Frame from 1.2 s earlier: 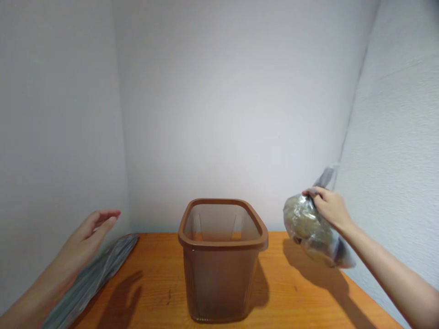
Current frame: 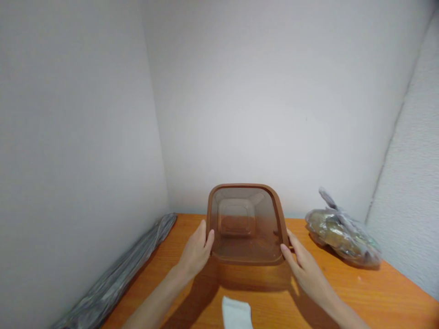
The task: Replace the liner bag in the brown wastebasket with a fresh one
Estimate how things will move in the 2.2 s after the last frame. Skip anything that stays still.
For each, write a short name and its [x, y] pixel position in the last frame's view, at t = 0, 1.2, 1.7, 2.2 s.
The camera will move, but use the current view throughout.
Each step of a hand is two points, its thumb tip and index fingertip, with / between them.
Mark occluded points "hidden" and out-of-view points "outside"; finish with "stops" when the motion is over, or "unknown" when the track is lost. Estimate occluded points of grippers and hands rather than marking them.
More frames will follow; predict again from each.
brown translucent wastebasket: [245, 225] [245, 247] stops
white cleaning wipe: [237, 313] [224, 254] hidden hidden
left hand: [212, 230]/[210, 222] [211, 271]/[208, 254] [211, 269]/[209, 254] [211, 270]/[211, 259]
right hand: [283, 245]/[280, 228] [223, 269]/[217, 254] unknown

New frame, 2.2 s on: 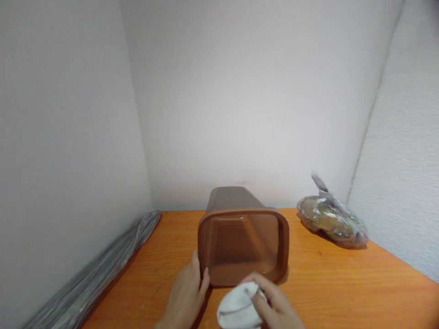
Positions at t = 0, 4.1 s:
brown translucent wastebasket: [241, 238] [263, 241]
left hand: [204, 268]/[203, 256] [228, 275]/[222, 252]

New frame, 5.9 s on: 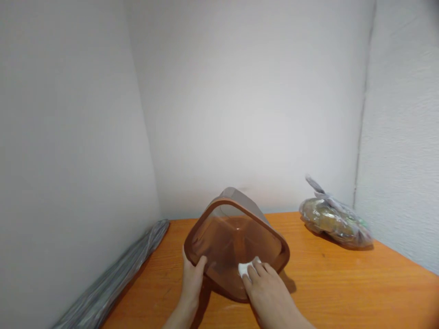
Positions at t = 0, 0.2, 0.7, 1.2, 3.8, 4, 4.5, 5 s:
brown translucent wastebasket: [245, 243] [238, 243] [242, 245] [243, 245] [236, 244] [234, 246] [234, 246] [252, 251]
white cleaning wipe: [245, 269] [236, 271] hidden hidden [304, 259] [268, 222] [288, 240] [259, 206]
right hand: [252, 284]/[245, 278] [244, 289]/[235, 270] [216, 234]/[216, 234] [210, 231]/[213, 235] [315, 270]/[301, 259] [284, 236]/[270, 217] [288, 257]/[277, 243] [278, 217]/[264, 214]

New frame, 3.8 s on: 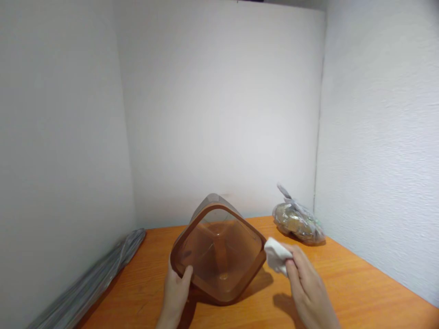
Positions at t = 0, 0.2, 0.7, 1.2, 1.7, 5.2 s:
brown translucent wastebasket: [218, 249] [216, 251] [216, 251] [222, 249] [215, 230] hidden
empty gray plastic liner bag: [93, 283] [93, 283] [93, 283] [93, 283] [93, 283] [198, 182]
white cleaning wipe: [276, 255] [248, 225] [264, 241] [241, 210] [267, 208] hidden
right hand: [285, 263]/[274, 255] [261, 236]/[250, 219] [264, 256]/[255, 244] [256, 220]/[245, 217] [271, 224]/[262, 218] unknown

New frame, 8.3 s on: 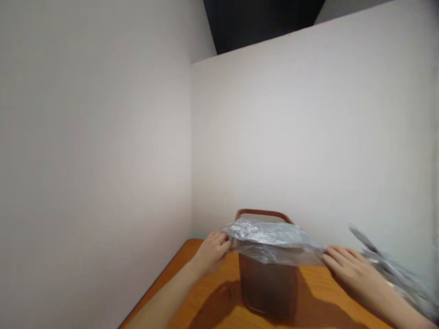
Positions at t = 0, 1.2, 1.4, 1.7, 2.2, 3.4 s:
empty gray plastic liner bag: [269, 241] [272, 223] [272, 224] [271, 225] [276, 226] [280, 235]
left hand: [237, 250]/[241, 250] [250, 210]/[246, 213] [250, 215]/[249, 219] [245, 200]/[245, 203] [244, 210]/[243, 216] [237, 234]/[237, 236]

